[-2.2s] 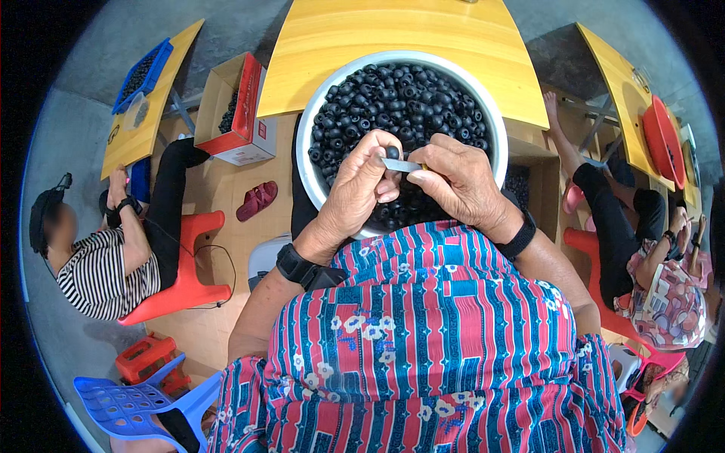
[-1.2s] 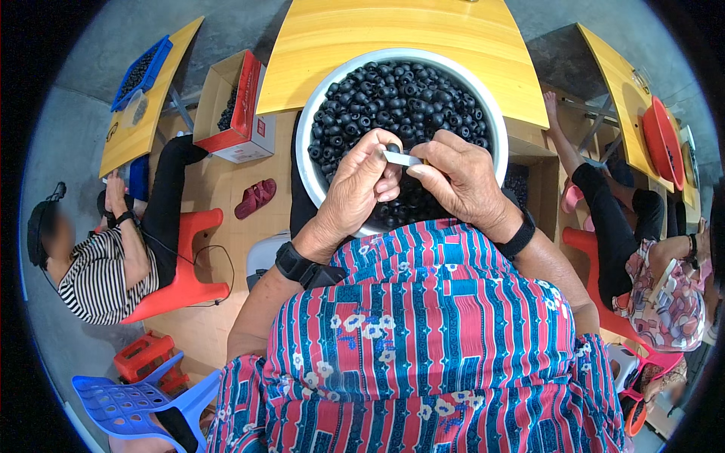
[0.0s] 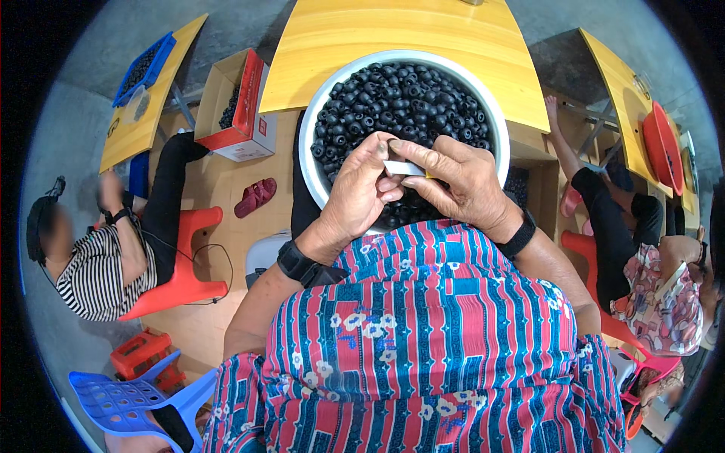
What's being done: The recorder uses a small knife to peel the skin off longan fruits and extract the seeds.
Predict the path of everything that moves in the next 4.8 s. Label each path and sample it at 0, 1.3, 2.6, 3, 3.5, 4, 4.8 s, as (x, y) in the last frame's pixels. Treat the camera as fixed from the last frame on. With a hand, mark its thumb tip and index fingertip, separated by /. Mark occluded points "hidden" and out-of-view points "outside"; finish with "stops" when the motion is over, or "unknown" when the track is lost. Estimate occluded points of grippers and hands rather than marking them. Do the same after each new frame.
small yellow-handled knife: (417, 171) (421, 160) (423, 164) (423, 161) (425, 158) (421, 162) (422, 174)
right hand: (409, 184)/(398, 142) (418, 172)/(425, 155) (419, 177)/(426, 158) (419, 174)/(426, 156) (420, 173)/(427, 155) (418, 175)/(426, 156) (411, 187)/(401, 142)

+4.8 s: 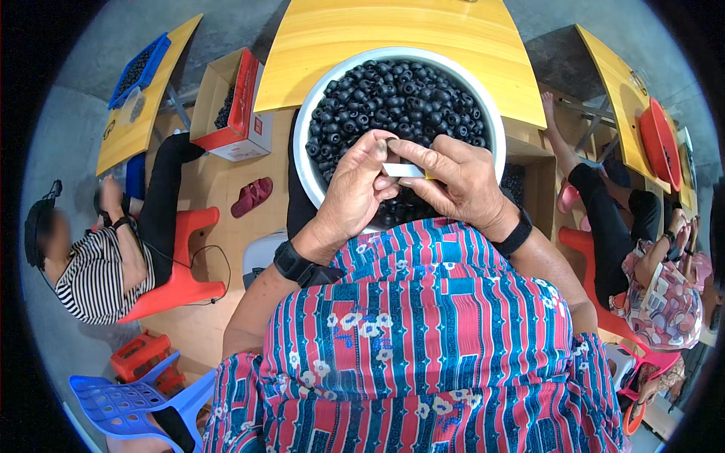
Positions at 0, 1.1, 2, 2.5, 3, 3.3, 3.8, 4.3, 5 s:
small yellow-handled knife: (417, 172) (419, 166) (436, 136) (444, 120) (462, 112) (464, 112) (463, 113) (454, 142) (460, 131)
left hand: (385, 147)/(397, 143) (383, 146)/(400, 153) (387, 151)/(404, 153) (392, 157)/(413, 204) (550, 440)/outside outside outside outside (385, 132)/(406, 149)
right hand: (405, 185)/(395, 140) (412, 180)/(420, 159) unknown

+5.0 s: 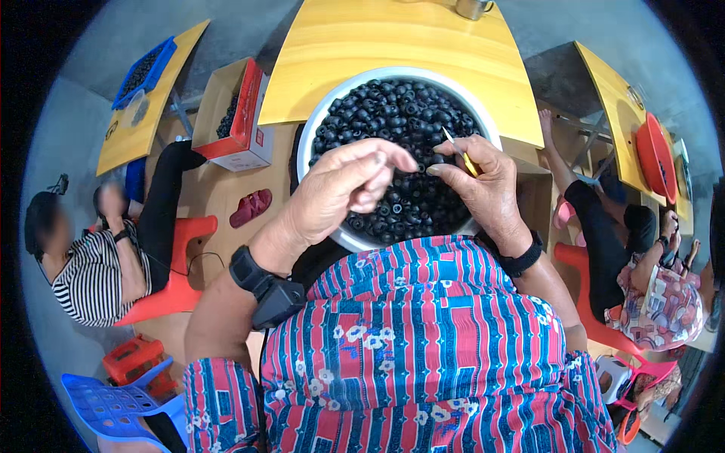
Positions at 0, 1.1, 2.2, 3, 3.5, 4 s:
small yellow-handled knife: (461, 153) (437, 173) (418, 187) (417, 185) (424, 159) (432, 179)
dark round longan seed: (437, 161) (412, 178) (396, 175) (396, 175) (400, 181) (393, 170)
left hand: (390, 156)/(410, 171) (398, 168)/(421, 173) (381, 173)/(398, 178) (383, 168)/(401, 178) (389, 176)/(404, 182) (384, 167)/(398, 173)
right hand: (437, 171)/(442, 154) (411, 192)/(413, 167) (411, 198)/(418, 185) (412, 197)/(419, 184) (424, 168)/(430, 169) (424, 190)/(417, 168)

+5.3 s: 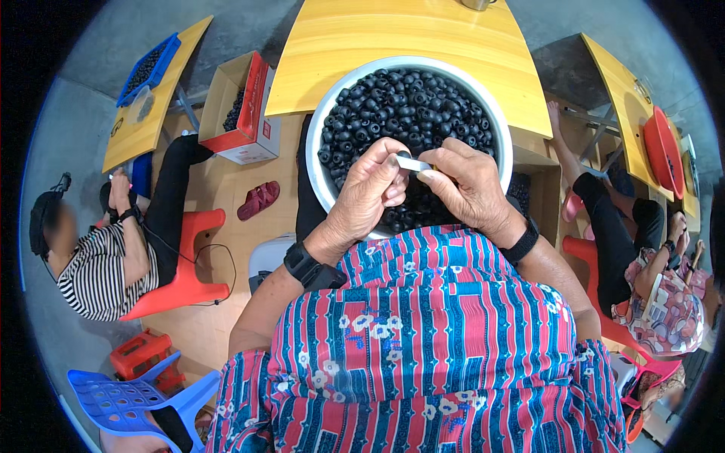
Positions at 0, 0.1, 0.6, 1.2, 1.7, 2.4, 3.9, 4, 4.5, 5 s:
small yellow-handled knife: (426, 166) (426, 167) (426, 167) (432, 168) (470, 135) (420, 159) (437, 160) (437, 161) (433, 167) (438, 147)
dark round longan seed: hidden hidden hidden (403, 157) (390, 162) (377, 158) hidden hidden hidden hidden
right hand: (424, 177)/(427, 164) (423, 177)/(427, 164) (423, 177)/(426, 164) (417, 187)/(411, 148) (450, 142)/(447, 125) (422, 169)/(420, 153) (418, 173)/(414, 161) (417, 175)/(416, 163) (414, 181)/(405, 152) (431, 161)/(433, 145)

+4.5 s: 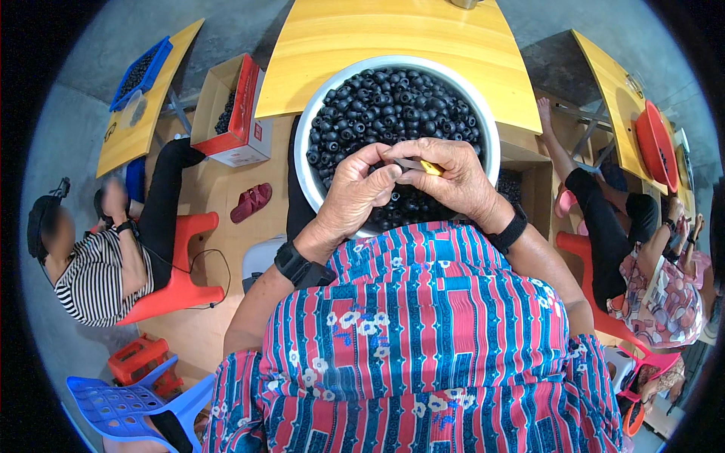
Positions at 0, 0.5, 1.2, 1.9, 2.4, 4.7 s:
small yellow-handled knife: (419, 165) (424, 145) (407, 167) (408, 164) (418, 137) hidden
left hand: (396, 164)/(401, 161) (379, 152)/(393, 152) (373, 149)/(391, 156) (377, 156)/(390, 155) stops
right hand: (401, 179)/(391, 150) (417, 159)/(419, 143) (400, 180)/(411, 164) (401, 177)/(412, 162) (414, 146)/(421, 144) unknown

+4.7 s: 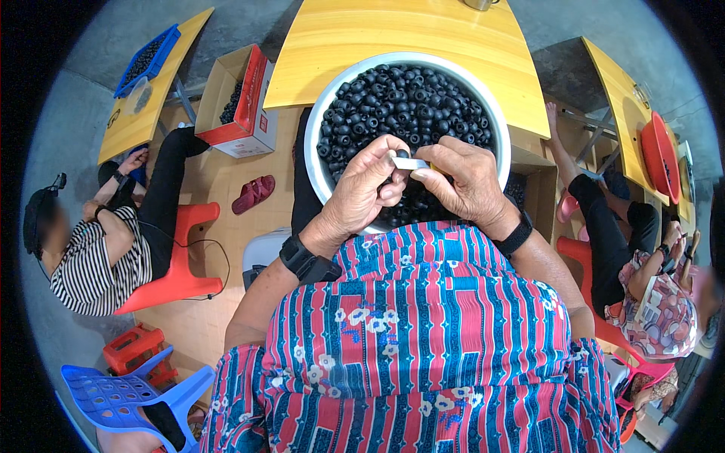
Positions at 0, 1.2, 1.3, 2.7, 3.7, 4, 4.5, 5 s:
small yellow-handled knife: hidden (422, 174) (422, 174) (416, 151) (413, 156) (411, 160) (415, 156) (453, 145)
left hand: (391, 153)/(405, 155) (387, 148)/(402, 150) (387, 147)/(401, 150) (370, 138)/(379, 146) (354, 130)/(367, 141) (355, 131)/(366, 142) (358, 133)/(366, 142) (403, 157)/(410, 150)

